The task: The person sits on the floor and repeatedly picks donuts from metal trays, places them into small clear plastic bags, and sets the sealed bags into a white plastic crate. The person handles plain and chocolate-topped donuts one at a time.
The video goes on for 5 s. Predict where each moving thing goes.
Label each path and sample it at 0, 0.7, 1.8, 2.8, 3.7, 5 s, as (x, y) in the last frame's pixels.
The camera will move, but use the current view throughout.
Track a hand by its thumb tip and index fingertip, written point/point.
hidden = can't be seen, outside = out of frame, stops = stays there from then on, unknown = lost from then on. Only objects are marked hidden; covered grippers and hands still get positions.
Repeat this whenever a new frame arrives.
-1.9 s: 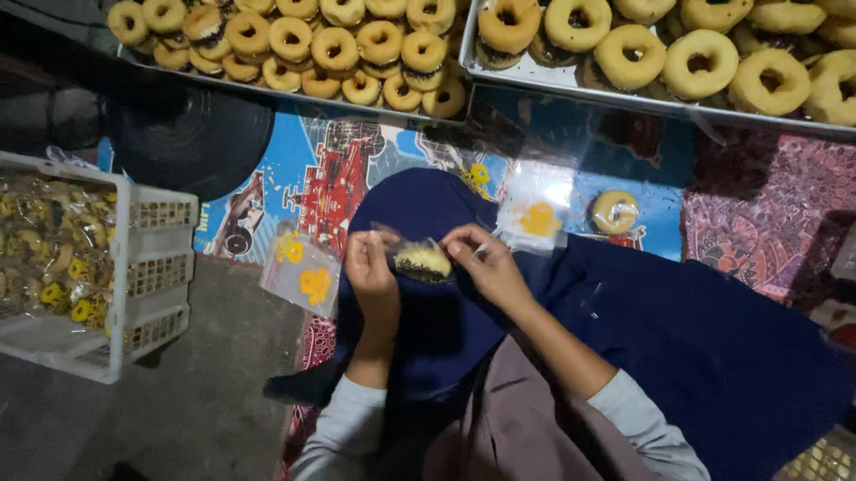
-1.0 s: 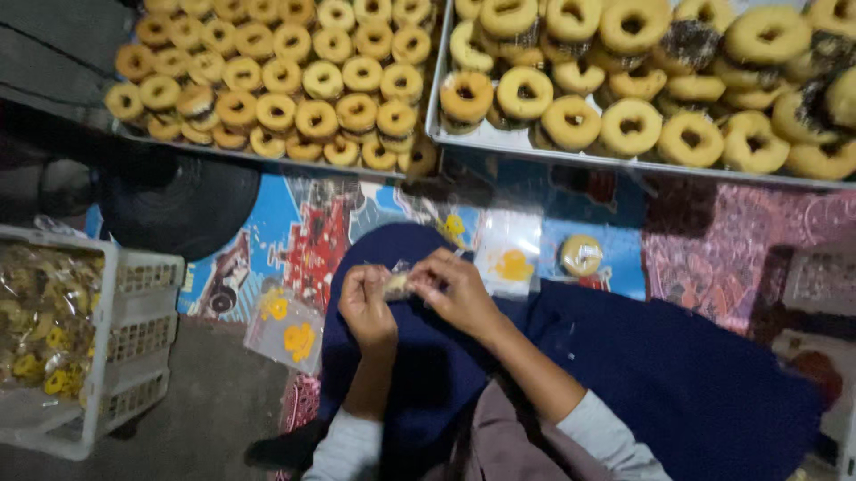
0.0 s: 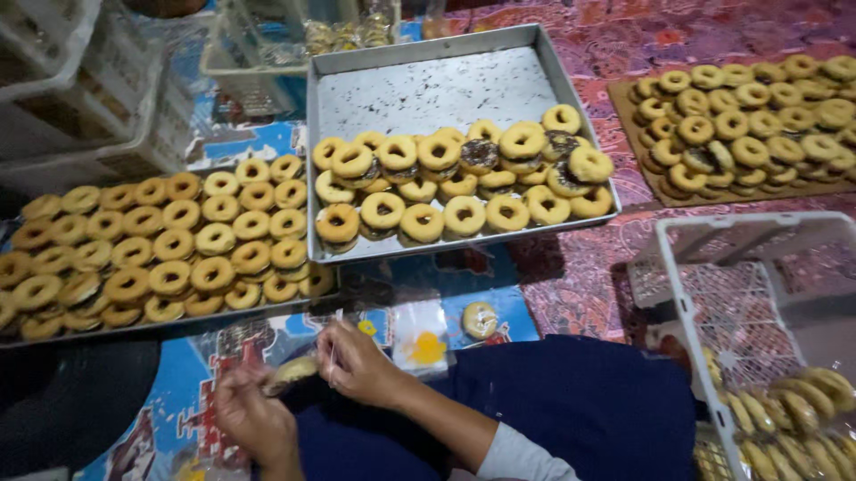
bagged chocolate donut: (292, 373) (362, 382) hidden (468, 332) stops
yellow donut with chocolate topping: (590, 164) (590, 164) (590, 164) (590, 164) (565, 165) (327, 438)
clear bag with yellow logo: hidden hidden (407, 285) (467, 274) (462, 215) (327, 425)
left hand: (253, 374)/(262, 383) (337, 388)/(336, 401) (384, 286)/(385, 276) (454, 281)/(454, 276) (443, 195)/(453, 196) (310, 410)/(317, 405)
right hand: (322, 366)/(328, 358) (396, 378)/(397, 375) (422, 282)/(421, 259) (486, 286)/(481, 277) (551, 163)/(590, 157) (336, 411)/(324, 404)

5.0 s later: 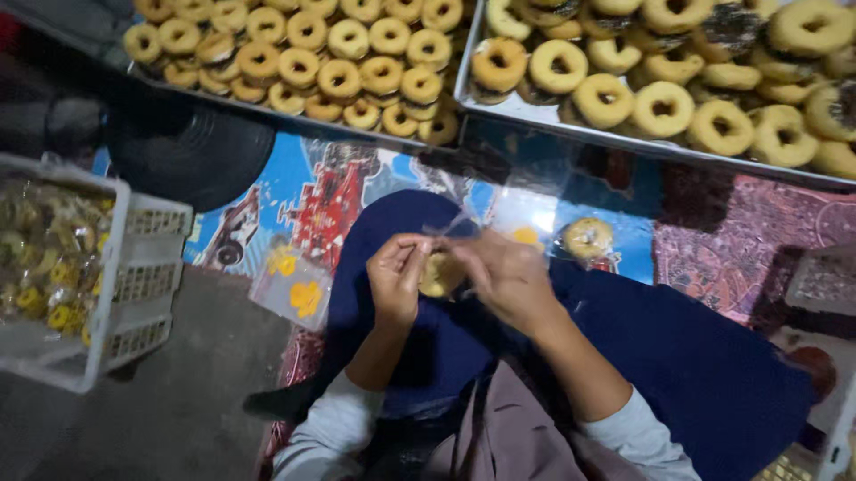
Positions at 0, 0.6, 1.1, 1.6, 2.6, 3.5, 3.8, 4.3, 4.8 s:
bagged chocolate donut: (587, 238) (587, 238) (587, 238) (587, 238) hidden (586, 244) outside hidden hidden
bagged donut: hidden hidden hidden hidden hidden (588, 250) outside hidden hidden
yellow donut with chocolate topping: (439, 274) (419, 271) (395, 302) (409, 315) (597, 227) (607, 225) outside hidden hidden
clear bag with yellow logo: (441, 263) (423, 260) (403, 291) (407, 302) (596, 227) (604, 226) outside hidden hidden
clear bag with yellow logo: hidden hidden hidden hidden hidden hidden hidden (516, 233) (550, 215)
left hand: (425, 243)/(432, 240) (406, 253)/(411, 239) (387, 254)/(390, 247) (368, 275)/(396, 278) (584, 212)/(565, 194) (580, 194)/(601, 214) (608, 244)/(603, 233) (515, 207)/(515, 201) (576, 204)/(584, 197)
right hand: (460, 254)/(450, 244) (497, 212)/(505, 200) (440, 272)/(443, 243) (437, 282)/(440, 270) (603, 224)/(610, 223) (603, 230)/(628, 213) outside outside unknown

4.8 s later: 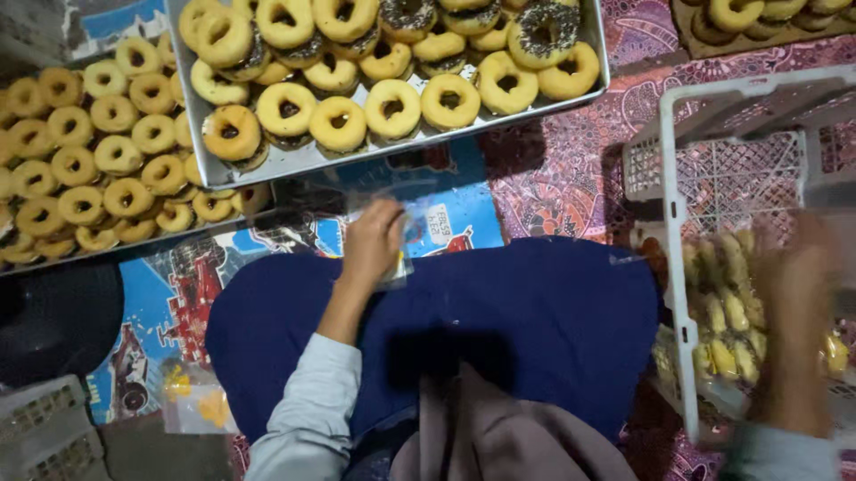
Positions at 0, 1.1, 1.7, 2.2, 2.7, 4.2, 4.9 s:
chocolate sprinkle donut: (543, 32) (543, 32) (447, 158) (342, 213) (273, 353) (278, 333) (268, 320)
clear bag with yellow logo: (379, 240) (413, 159) (390, 104) (344, 199) (274, 347) (276, 327) (268, 319)
left hand: (398, 219)/(402, 209) (402, 123)/(384, 94) (334, 94)/(372, 67) (397, 283)/(358, 240) (248, 338)/(251, 326) (241, 324)/(245, 312) (239, 345)/(246, 344)

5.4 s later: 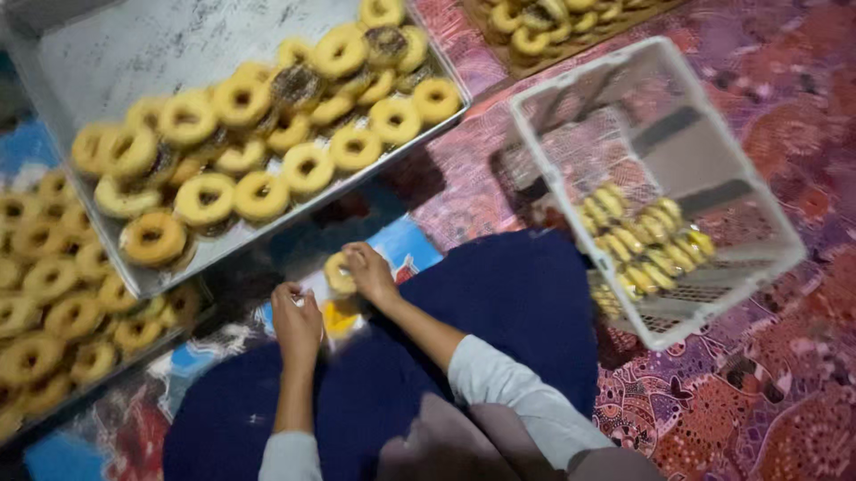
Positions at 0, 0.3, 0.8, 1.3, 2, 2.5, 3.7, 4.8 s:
chocolate sprinkle donut: (342, 273) (380, 258) stops
clear bag with yellow logo: (342, 273) (380, 258) stops
yellow donut with chocolate topping: (338, 51) (338, 51) (338, 51) (338, 51) (239, 219) (200, 376) (232, 448) (203, 432)
clear bag with yellow logo: hidden (328, 298) (309, 296) (208, 236) (194, 215) (184, 384) (225, 444) (200, 431)
left hand: (308, 295)/(300, 293) (316, 286)/(308, 275) (280, 263)/(258, 248) (181, 216)/(175, 210) (154, 233)/(167, 193) (270, 388)/(234, 371) (172, 461)/(181, 433) (183, 443)/(179, 440)
right hand: (343, 258)/(344, 249) (331, 253)/(339, 226) (303, 281)/(291, 258) (273, 188)/(279, 175) (268, 252)/(263, 199) (261, 357)/(242, 337) (249, 418)/(240, 407) (202, 396)/(214, 403)

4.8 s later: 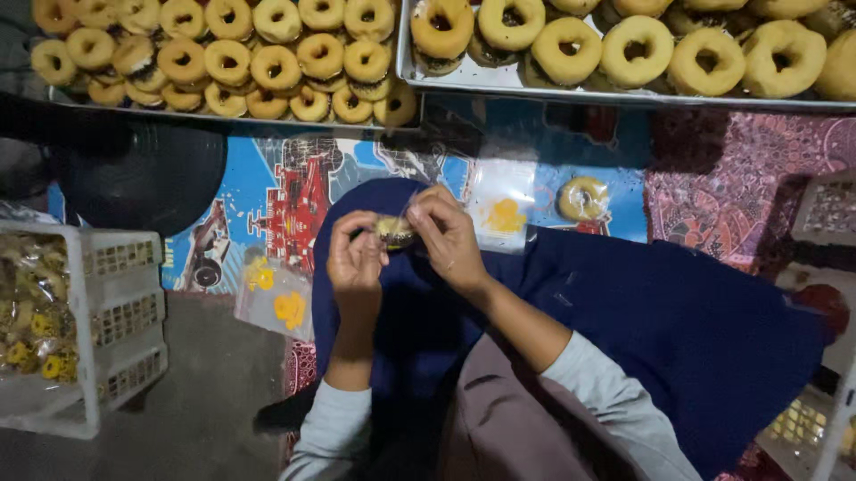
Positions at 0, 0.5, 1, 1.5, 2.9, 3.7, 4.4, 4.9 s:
yellow donut with chocolate topping: (393, 231) (408, 245) (575, 184) hidden (585, 192) stops
clear bag with yellow logo: (393, 228) (408, 242) (575, 183) hidden (585, 192) stops
chocolate sprinkle donut: hidden hidden hidden hidden (642, 47) (403, 244) (383, 246) (381, 232)
clear bag with yellow logo: hidden hidden (504, 189) (512, 166) (497, 5) (398, 242) (376, 239) (378, 234)
left hand: (370, 226)/(368, 222) (382, 243)/(383, 245) (499, 170)/(504, 155) (514, 154)/(512, 150) outside (381, 226)/(390, 220) (358, 244)/(358, 229) (349, 241)/(357, 243)
right hand: (410, 201)/(412, 214) (423, 218)/(434, 221) (594, 155)/(613, 143) (535, 150)/(542, 134) (635, 63)/outside (418, 230)/(420, 224) (411, 237)/(406, 200) (405, 217)/(401, 215)

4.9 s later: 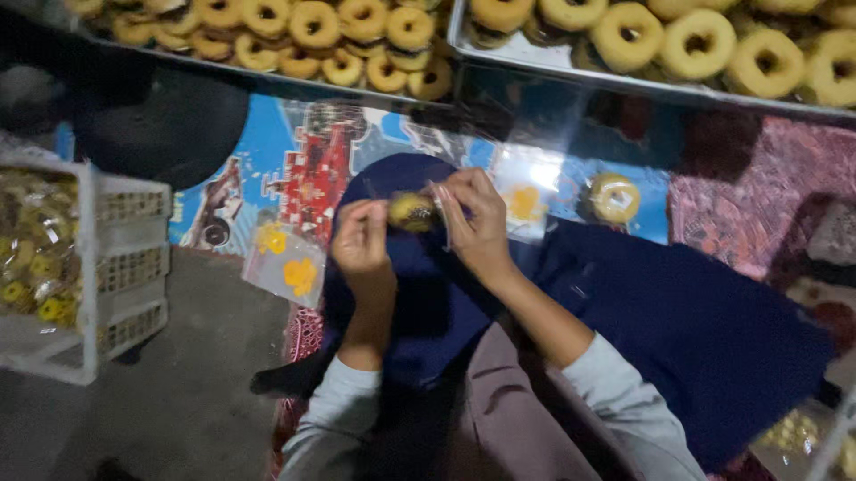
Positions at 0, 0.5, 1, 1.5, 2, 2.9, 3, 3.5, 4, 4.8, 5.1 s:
chocolate sprinkle donut: (413, 211) (519, 201) (608, 192) outside hidden hidden hidden hidden hidden hidden hidden
clear bag with yellow logo: (413, 211) (519, 201) (608, 192) outside hidden hidden hidden hidden hidden hidden hidden
yellow donut with chocolate topping: outside outside outside outside outside outside outside (676, 44) (563, 72) (413, 246) (421, 230)
clear bag with yellow logo: hidden hidden hidden (538, 202) (525, 195) (571, 58) (550, 44) (496, 32) (564, 51) (420, 219) (423, 222)
left hand: (383, 214)/(390, 218) (494, 212)/(486, 210) (615, 192)/(590, 190) (552, 174)/(548, 161) (524, 172)/(528, 169) (574, 61)/(545, 23) (547, 20)/(531, 8) (453, 23)/(485, 10) (546, 101)/(544, 65) (393, 218)/(398, 210) (393, 224)/(397, 214)
right hand: (442, 197)/(438, 196) (528, 197)/(527, 189) (610, 186)/(624, 190) outside unknown

